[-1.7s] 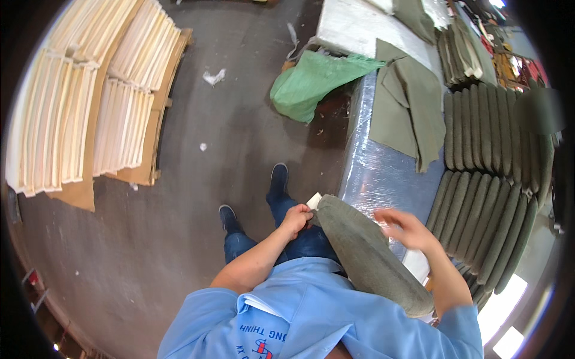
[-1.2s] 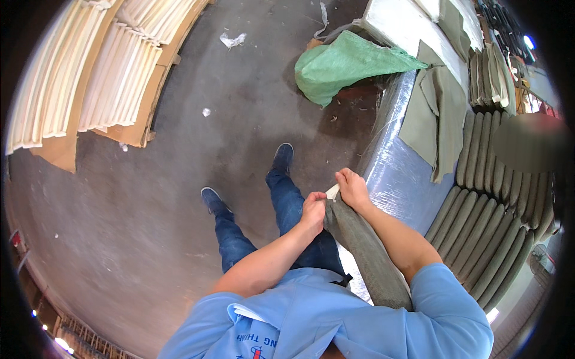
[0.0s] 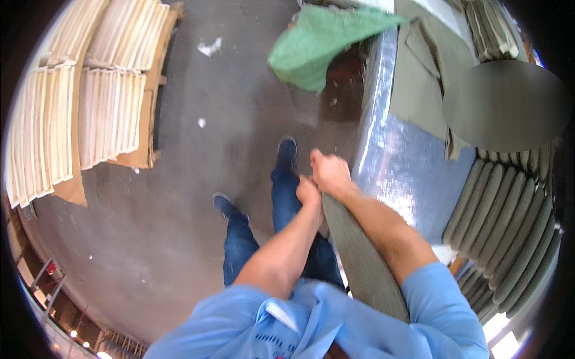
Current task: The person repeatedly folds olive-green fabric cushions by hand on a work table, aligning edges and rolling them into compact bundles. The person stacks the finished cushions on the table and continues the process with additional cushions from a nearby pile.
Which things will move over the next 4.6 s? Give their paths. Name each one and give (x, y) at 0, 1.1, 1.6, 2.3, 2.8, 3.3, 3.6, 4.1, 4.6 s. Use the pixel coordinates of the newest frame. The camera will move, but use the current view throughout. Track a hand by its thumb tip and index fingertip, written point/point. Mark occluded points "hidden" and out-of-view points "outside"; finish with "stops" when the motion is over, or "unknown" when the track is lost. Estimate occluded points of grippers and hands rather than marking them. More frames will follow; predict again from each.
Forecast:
olive-green fabric cushion: (364, 260) (369, 253) (354, 260) (360, 250) (351, 251) (336, 254) (324, 257) (322, 256) (298, 252)
left hand: (299, 173)/(316, 178) (308, 186)/(326, 187) (310, 176)/(314, 191) (335, 173)/(343, 179) (320, 196)/(322, 195) (326, 190)/(326, 191) (334, 191)/(334, 191) (322, 213)/(323, 211) (321, 206)/(319, 204)
right hand: (310, 163)/(314, 160) (367, 186)/(372, 186) (368, 186)/(374, 190) (382, 191)/(386, 197) (370, 201)/(373, 202) (368, 192)/(365, 202) (365, 191)/(362, 200) (369, 213)/(366, 216) (365, 206)/(363, 211)

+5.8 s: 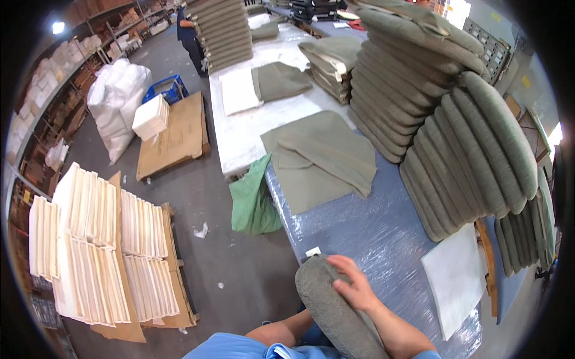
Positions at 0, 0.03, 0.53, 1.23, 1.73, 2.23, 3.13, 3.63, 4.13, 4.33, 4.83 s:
olive-green fabric cushion: (334, 310) (337, 312) (362, 295) (350, 302) (358, 308) (355, 307) (354, 316) (348, 323) (343, 313) (344, 296) (336, 286)
left hand: (331, 279)/(333, 278) (332, 278)/(333, 276) (349, 268)/(348, 264) (293, 261)/(296, 262) (299, 269)/(307, 272) (299, 288)/(300, 277) (294, 294)/(303, 295) (292, 288)/(301, 290) (303, 273)/(303, 268) (324, 264)/(332, 268) (291, 262)/(295, 259)
right hand: (337, 282)/(335, 265) (329, 286)/(322, 264) (365, 216)/(353, 225) (459, 300)/(442, 303) (439, 263)/(441, 280) (301, 266)/(309, 260) (293, 286)/(300, 282) (293, 280)/(299, 280) (297, 267)/(309, 266) (322, 243)/(327, 236) (358, 294)/(385, 258)

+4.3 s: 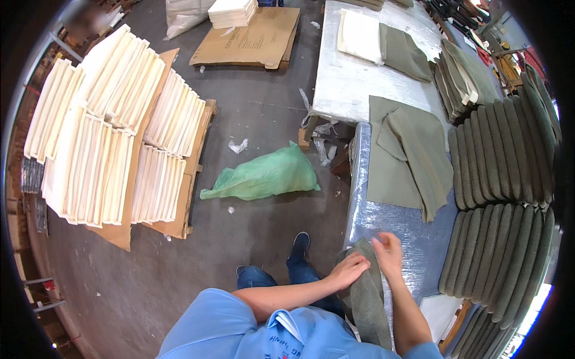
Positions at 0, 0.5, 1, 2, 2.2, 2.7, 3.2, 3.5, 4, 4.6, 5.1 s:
olive-green fabric cushion: (368, 301) (374, 294) (379, 308) (393, 291) (398, 293) (402, 287) (414, 292) (412, 321) (401, 325) (410, 290) (419, 282)
green woven sack: (270, 175) (270, 175) (272, 175) (235, 165) (253, 178) (326, 158) (345, 168) stops
left hand: (369, 264)/(369, 268) (332, 240)/(333, 236) (230, 182)/(226, 186) (249, 170)/(245, 170) (259, 159)/(259, 158) (321, 155)/(322, 140) (341, 163)/(346, 157) (394, 287)/(422, 270) (428, 256)/(421, 260) (436, 281)/(443, 240) (425, 292)/(431, 254)
right hand: (375, 242)/(381, 237) (398, 318)/(429, 296) (397, 344)/(435, 319) (410, 306)/(440, 281) (407, 305)/(438, 281) (407, 305)/(437, 282) (410, 299)/(439, 275) (396, 307)/(436, 285) outside/(404, 358) (397, 317)/(407, 298) (427, 297)/(435, 275)

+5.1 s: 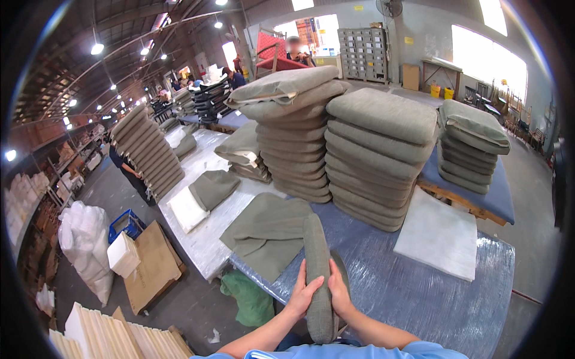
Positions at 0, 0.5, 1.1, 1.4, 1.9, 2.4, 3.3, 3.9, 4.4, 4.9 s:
left hand: (322, 276)/(307, 259) (327, 278)/(303, 258) (325, 256)/(306, 244) (305, 224)/(313, 220) (312, 205)/(328, 213) (324, 205)/(329, 216) (320, 197)/(324, 195) (321, 191)/(321, 190) (310, 193)/(315, 195) (314, 197)/(327, 202)
right hand: (332, 272)/(331, 257) (330, 266)/(328, 251) (333, 250)/(330, 235) (345, 231)/(335, 225) (342, 193)/(330, 192) (338, 201)/(330, 195) (331, 200)/(330, 196) (327, 199)/(326, 194) (325, 204)/(320, 202) (334, 211)/(322, 211)

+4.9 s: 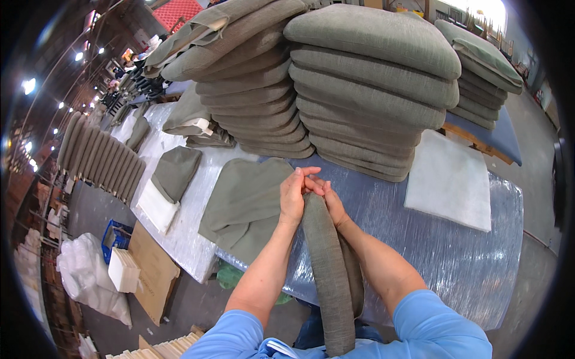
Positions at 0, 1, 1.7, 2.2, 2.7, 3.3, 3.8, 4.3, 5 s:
olive-green fabric cushion: (330, 269) (329, 275) (333, 271) (336, 276) (343, 270) (338, 250) (338, 257) (328, 254) (325, 240)
left hand: (296, 168)/(316, 169) (303, 177)/(328, 198) (296, 191)/(311, 195) (316, 221)/(302, 196) (328, 267)/(324, 240) (326, 254)/(318, 231) (331, 271)/(318, 242) (319, 271)/(311, 243) (320, 205)/(309, 185)
right hand: (327, 178)/(309, 175) (333, 184)/(316, 184) (336, 197)/(319, 196) (340, 204)/(321, 185) (368, 237)/(343, 221) (363, 218)/(346, 203) (361, 265)/(355, 237) (351, 273)/(346, 238) (346, 226)/(342, 201)

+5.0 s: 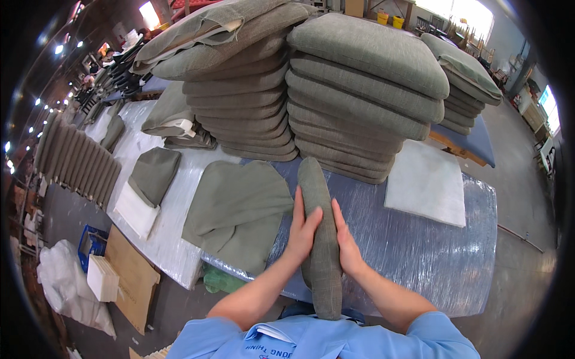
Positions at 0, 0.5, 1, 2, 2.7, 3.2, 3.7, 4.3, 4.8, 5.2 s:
olive-green fabric cushion: (321, 241) (316, 232) (310, 239) (322, 242) (332, 280) (328, 312) (334, 308) (338, 308) (336, 303) (331, 304)
left hand: (316, 208)/(301, 188) (294, 176)/(295, 167) (296, 179)/(304, 172) (304, 295)/(319, 290) (253, 289)/(267, 281) (276, 330)/(271, 320) (290, 312)/(275, 314) (285, 292)/(281, 305) (278, 284)/(279, 290) (260, 325)/(275, 312)
right hand: (344, 226)/(334, 203) (336, 186)/(323, 170) (313, 145)/(288, 163) (325, 157)/(314, 176) (422, 242)/(409, 234) (402, 279)/(396, 277) (378, 276)/(395, 281) (362, 262)/(379, 268) (359, 248)/(368, 254) (418, 234)/(392, 243)

